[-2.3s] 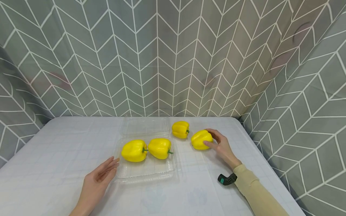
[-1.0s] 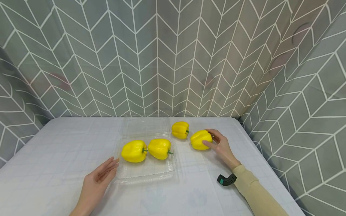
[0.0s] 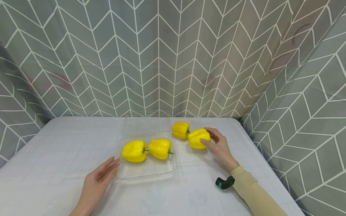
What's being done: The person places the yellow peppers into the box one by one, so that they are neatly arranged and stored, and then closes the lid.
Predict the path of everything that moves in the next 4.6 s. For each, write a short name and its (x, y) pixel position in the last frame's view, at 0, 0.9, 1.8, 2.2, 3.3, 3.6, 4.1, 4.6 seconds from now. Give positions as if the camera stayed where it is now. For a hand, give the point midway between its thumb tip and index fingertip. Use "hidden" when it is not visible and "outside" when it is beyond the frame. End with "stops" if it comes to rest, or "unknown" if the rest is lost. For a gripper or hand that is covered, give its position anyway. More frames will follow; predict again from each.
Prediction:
yellow bell pepper: (199, 139) (195, 137) (189, 138) (186, 139) (176, 143) (173, 144) (169, 146) (162, 150)
right hand: (202, 134) (199, 133) (192, 134) (189, 136) (179, 140) (176, 141) (172, 144) (165, 146)

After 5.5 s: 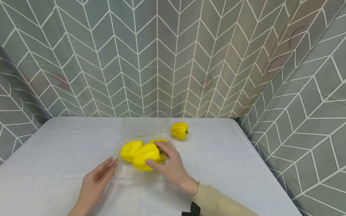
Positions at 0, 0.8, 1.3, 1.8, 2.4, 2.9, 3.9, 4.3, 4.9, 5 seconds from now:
yellow bell pepper: (146, 157) (137, 162) (134, 164) (133, 166) stops
right hand: (148, 152) (137, 156) (133, 158) (132, 162) (132, 164) (132, 166) (134, 165) (137, 161) (145, 157) (146, 156)

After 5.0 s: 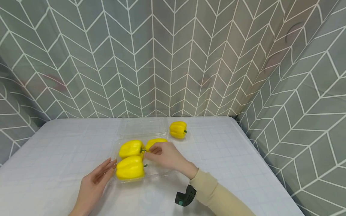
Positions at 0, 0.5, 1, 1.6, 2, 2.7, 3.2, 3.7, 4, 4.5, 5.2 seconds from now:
right hand: (144, 156) (150, 147) (157, 140) (163, 133) (168, 127) (178, 122) (182, 123) (181, 126) stops

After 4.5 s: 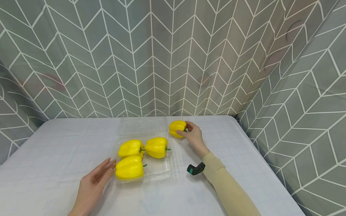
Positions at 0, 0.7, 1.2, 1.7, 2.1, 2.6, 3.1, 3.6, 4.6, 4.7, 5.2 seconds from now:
yellow bell pepper: (178, 129) (178, 130) (179, 130) (180, 133) (180, 133) (182, 134) (178, 136) (175, 138) (163, 148) (162, 150) (158, 158)
right hand: (180, 127) (180, 127) (182, 128) (184, 130) (184, 131) (186, 132) (182, 134) (179, 135) (168, 146) (167, 147) (162, 155)

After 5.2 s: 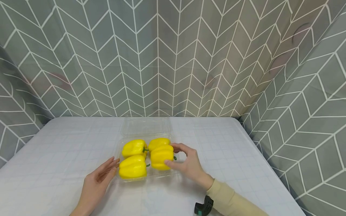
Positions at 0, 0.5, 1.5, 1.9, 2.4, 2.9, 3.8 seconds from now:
yellow bell pepper: (132, 167) (132, 167) (132, 167) (132, 167) (132, 167) (140, 169) (149, 164)
yellow bell pepper: (162, 158) (160, 160) (160, 163) (160, 163) (161, 164) (167, 166) (176, 163)
clear plastic clamshell box: (148, 158) (148, 158) (148, 158) (148, 158) (148, 158) (153, 160) (162, 156)
left hand: (112, 162) (112, 162) (112, 162) (112, 163) (113, 163) (120, 163) (133, 137)
right hand: (165, 155) (163, 159) (162, 161) (162, 162) (165, 160) (174, 159) (187, 136)

